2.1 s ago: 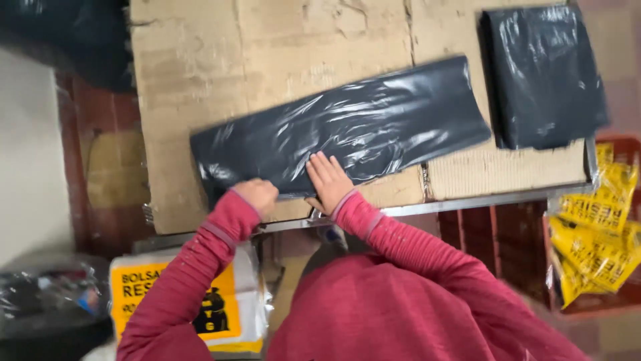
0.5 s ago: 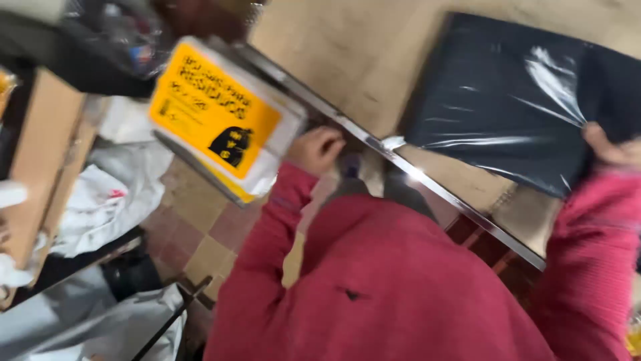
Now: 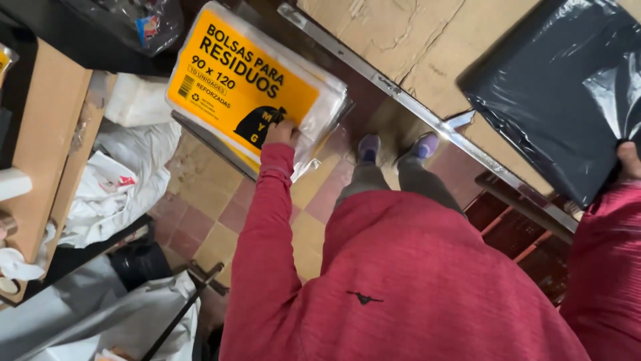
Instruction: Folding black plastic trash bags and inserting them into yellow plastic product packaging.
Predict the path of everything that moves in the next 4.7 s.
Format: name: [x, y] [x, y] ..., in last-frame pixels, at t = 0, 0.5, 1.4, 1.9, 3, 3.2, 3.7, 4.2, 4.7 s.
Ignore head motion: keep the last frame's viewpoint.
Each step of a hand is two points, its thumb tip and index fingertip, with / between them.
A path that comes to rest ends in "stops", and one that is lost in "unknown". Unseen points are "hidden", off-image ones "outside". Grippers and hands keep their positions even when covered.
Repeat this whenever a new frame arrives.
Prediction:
black plastic trash bag: [580, 113] [576, 123] [486, 192] [478, 184] [443, 130] [439, 141] [430, 207] outside hidden
yellow printed plastic package: [245, 88] [252, 73] outside [478, 4] outside outside [434, 113] [515, 340] [561, 331]
left hand: [298, 132]/[296, 129] [247, 97]/[252, 94] [476, 69]/[474, 65] [478, 68]/[483, 62] [408, 55]/[401, 57] [393, 83]/[392, 83] [337, 191]/[333, 184] outside [467, 283]/[467, 280]

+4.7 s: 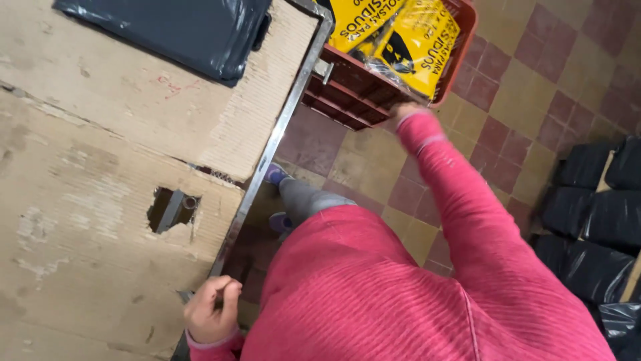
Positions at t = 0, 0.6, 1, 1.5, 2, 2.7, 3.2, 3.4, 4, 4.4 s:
left hand: [233, 279]/[230, 279] outside outside outside outside outside outside outside outside outside
right hand: [392, 121]/[393, 117] [170, 179]/[169, 173] [149, 157]/[161, 153] [172, 149]/[183, 151] [154, 106]/[141, 52] [60, 179]/[44, 172] [250, 181]/[255, 174] [108, 39]/[102, 54] [235, 95]/[243, 87] [181, 106]/[184, 85]

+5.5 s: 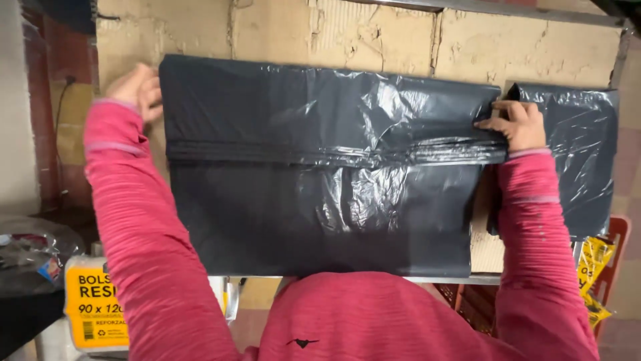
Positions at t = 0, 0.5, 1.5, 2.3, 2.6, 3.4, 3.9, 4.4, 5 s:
black plastic trash bag: [325, 165] [318, 136] [313, 173] [359, 210] [387, 190] [404, 165] [414, 150] [410, 163] [374, 241]
yellow printed plastic package: [98, 306] [98, 306] [98, 306] [98, 306] [98, 306] [98, 306] [149, 268] [106, 280] [210, 129]
left hand: [142, 62]/[167, 69] [172, 44]/[163, 29] [242, 186]/[201, 157] [318, 184]/[323, 192] [321, 192]/[316, 183] [223, 287]/[219, 283] [221, 265]/[216, 262] [122, 287]/[119, 287] [269, 164]/[276, 145]
right hand: [496, 126]/[484, 126] [496, 68]/[499, 58] [384, 163]/[410, 131] [347, 255]/[337, 242] [400, 243]/[378, 227] unknown

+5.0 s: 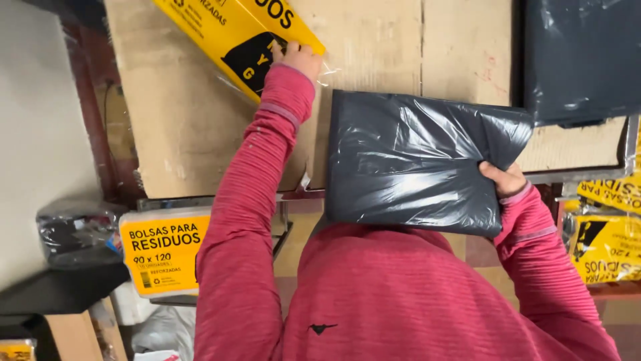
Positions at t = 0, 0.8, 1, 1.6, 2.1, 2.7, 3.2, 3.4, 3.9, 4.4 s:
black plastic trash bag: [421, 160] [416, 136] [421, 140] [418, 140] [383, 107] [343, 129] [366, 169] [375, 176] [477, 236] [601, 346]
yellow printed plastic package: [245, 35] [270, 39] [270, 43] [275, 50] [254, 57] [264, 15] [346, 46] [358, 60] [471, 166] [607, 342]
left hand: [304, 81]/[309, 62] [305, 77]/[302, 69] [305, 85]/[304, 70] [319, 79]/[305, 70] [278, 124]/[274, 120] [264, 117]/[265, 116] [302, 161]/[301, 164] [314, 170]/[309, 174] [373, 223]/[360, 229] [449, 355]/[453, 359]
right hand: [483, 166]/[477, 148] [476, 143]/[470, 122] [482, 146]/[474, 127] [478, 140]/[470, 121] [438, 129]/[438, 113] [370, 53]/[372, 44] [425, 131]/[427, 128] [433, 146]/[437, 138] [592, 205]/[588, 205] outside

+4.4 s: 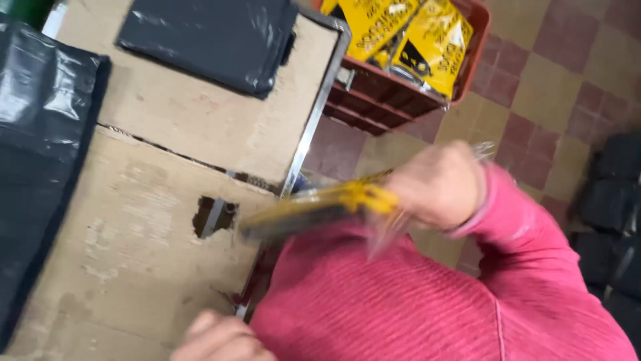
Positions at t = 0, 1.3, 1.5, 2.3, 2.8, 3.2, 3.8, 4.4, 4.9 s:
yellow printed plastic package: [320, 204] [323, 19] [323, 19] [323, 19] [323, 19] [323, 19] [323, 19] hidden hidden
black plastic trash bag: [42, 160] [40, 306] outside outside outside outside outside outside outside
left hand: [263, 351]/[264, 353] [257, 288]/[264, 279] [220, 274]/[248, 250] outside outside outside [112, 260]/[63, 256] outside outside
right hand: [394, 206]/[380, 203] [195, 154]/[179, 136] [131, 176]/[134, 166] [255, 171]/[257, 183] [136, 81]/[138, 58] [188, 90]/[197, 80] [125, 223]/[91, 208] [39, 39]/[37, 20] [98, 55]/[90, 67]

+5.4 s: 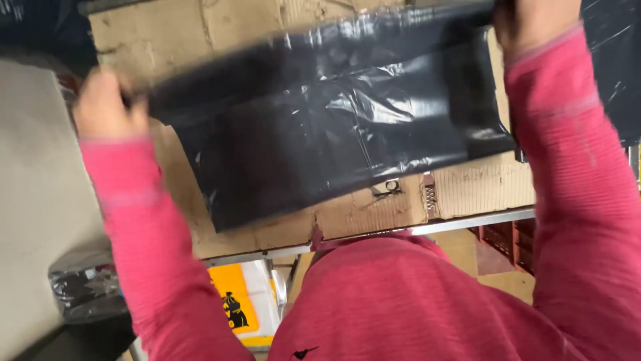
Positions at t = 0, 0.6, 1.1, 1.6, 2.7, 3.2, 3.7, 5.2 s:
black plastic trash bag: [335, 115] [351, 127] [361, 132] [372, 170] hidden hidden [437, 128] [339, 202]
yellow printed plastic package: [232, 299] [232, 299] [232, 299] [232, 299] [232, 299] [159, 342] [116, 342] [266, 156]
left hand: [145, 108]/[133, 105] [326, 143]/[320, 117] [263, 207]/[232, 181] [327, 179]/[329, 183] [280, 265]/[275, 263] [262, 263]/[260, 261] [177, 264]/[173, 263] [269, 159]/[264, 165]
right hand: [502, 48]/[503, 42] [363, 127]/[362, 103] [414, 127]/[441, 90] [349, 225]/[344, 214] unknown

